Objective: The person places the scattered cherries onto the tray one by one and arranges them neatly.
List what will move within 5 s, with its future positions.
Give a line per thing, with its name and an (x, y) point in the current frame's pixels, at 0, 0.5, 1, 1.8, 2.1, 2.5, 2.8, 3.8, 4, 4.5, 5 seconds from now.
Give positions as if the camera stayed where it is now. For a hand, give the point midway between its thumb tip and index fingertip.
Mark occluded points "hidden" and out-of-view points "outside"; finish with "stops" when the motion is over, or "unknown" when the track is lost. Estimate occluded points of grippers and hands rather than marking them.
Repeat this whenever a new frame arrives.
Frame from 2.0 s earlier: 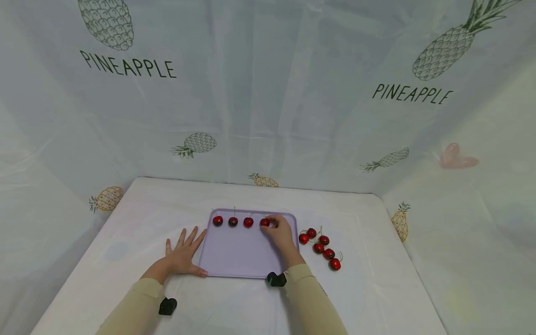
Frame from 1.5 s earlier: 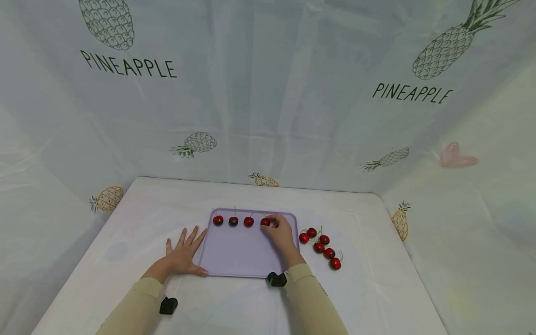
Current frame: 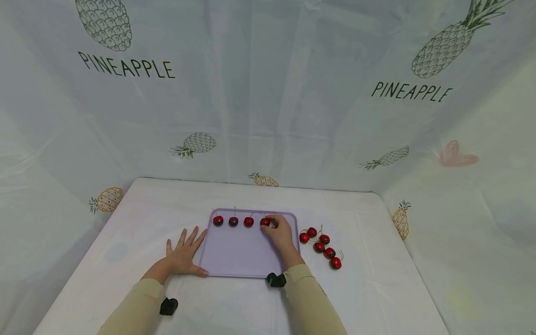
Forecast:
dark red cherry: (304, 238) (304, 238) (304, 238) (305, 238) (305, 237) (306, 237) (305, 239) (296, 230) (292, 230) (285, 228) (281, 225)
right hand: (264, 225) (264, 225) (264, 225) (282, 234) (295, 237) (303, 238) (304, 240) (296, 232) (292, 231) (285, 230) (280, 228)

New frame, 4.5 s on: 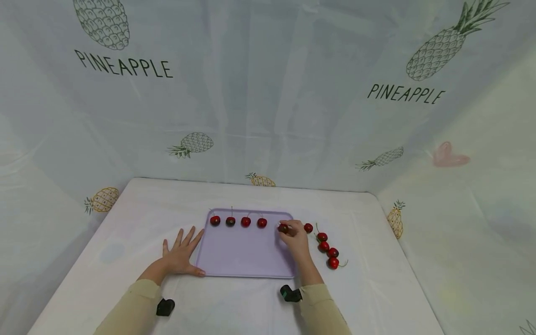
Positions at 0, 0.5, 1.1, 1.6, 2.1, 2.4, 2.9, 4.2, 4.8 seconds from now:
right hand: (281, 230) (277, 227) (277, 227) (277, 227) (277, 227) (277, 227) (282, 224) (306, 230) (305, 232)

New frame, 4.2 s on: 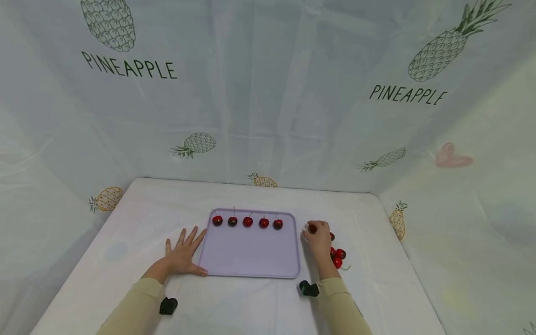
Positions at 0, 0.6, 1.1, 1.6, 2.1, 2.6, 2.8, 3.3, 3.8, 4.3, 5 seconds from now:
red cherry: (312, 229) (308, 230) (295, 228) (277, 231) (258, 235) (241, 238) (232, 238) (219, 236) stops
right hand: (308, 230) (307, 233) (293, 230) (274, 234) (253, 238) (234, 242) (228, 242) (217, 240) stops

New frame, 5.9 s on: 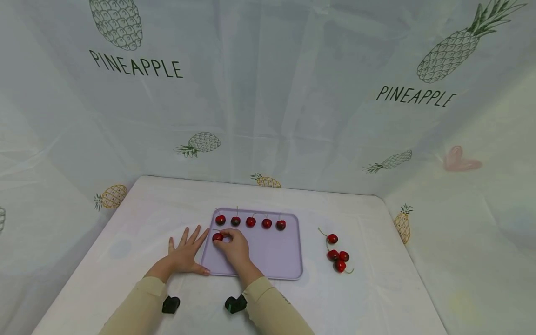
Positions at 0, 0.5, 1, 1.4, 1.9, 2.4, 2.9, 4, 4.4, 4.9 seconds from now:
red cherry: (340, 265) (340, 265) (340, 265) (340, 265) (340, 265) (340, 265) (341, 265) (327, 269) (310, 262) (283, 255)
right hand: (215, 240) (224, 239) (257, 239) (288, 246) (314, 261) (335, 268) (345, 269) (327, 270) (309, 264) (281, 258)

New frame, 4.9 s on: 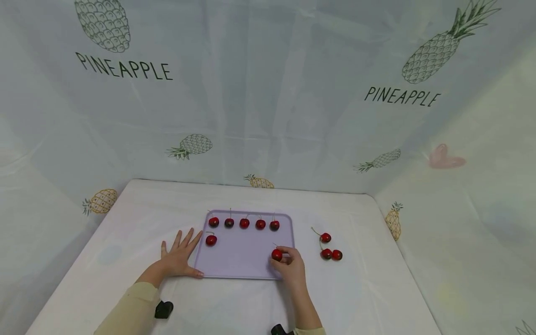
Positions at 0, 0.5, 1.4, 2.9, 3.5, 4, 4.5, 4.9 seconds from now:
red cherry: (276, 255) (255, 247) (230, 242) stops
right hand: (275, 259) (252, 251) (228, 247) stops

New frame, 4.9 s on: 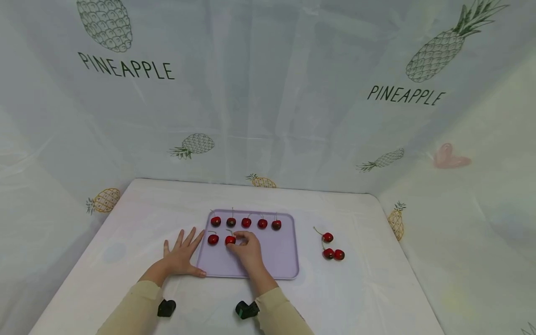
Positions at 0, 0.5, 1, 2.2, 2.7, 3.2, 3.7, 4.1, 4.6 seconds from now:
red cherry: (328, 253) (328, 253) (328, 253) (321, 254) (319, 256) (309, 251) (279, 251) (264, 249) (249, 245)
right hand: (230, 243) (254, 243) (294, 247) (323, 257) (320, 258) (307, 252) (277, 254) (261, 252) (247, 249)

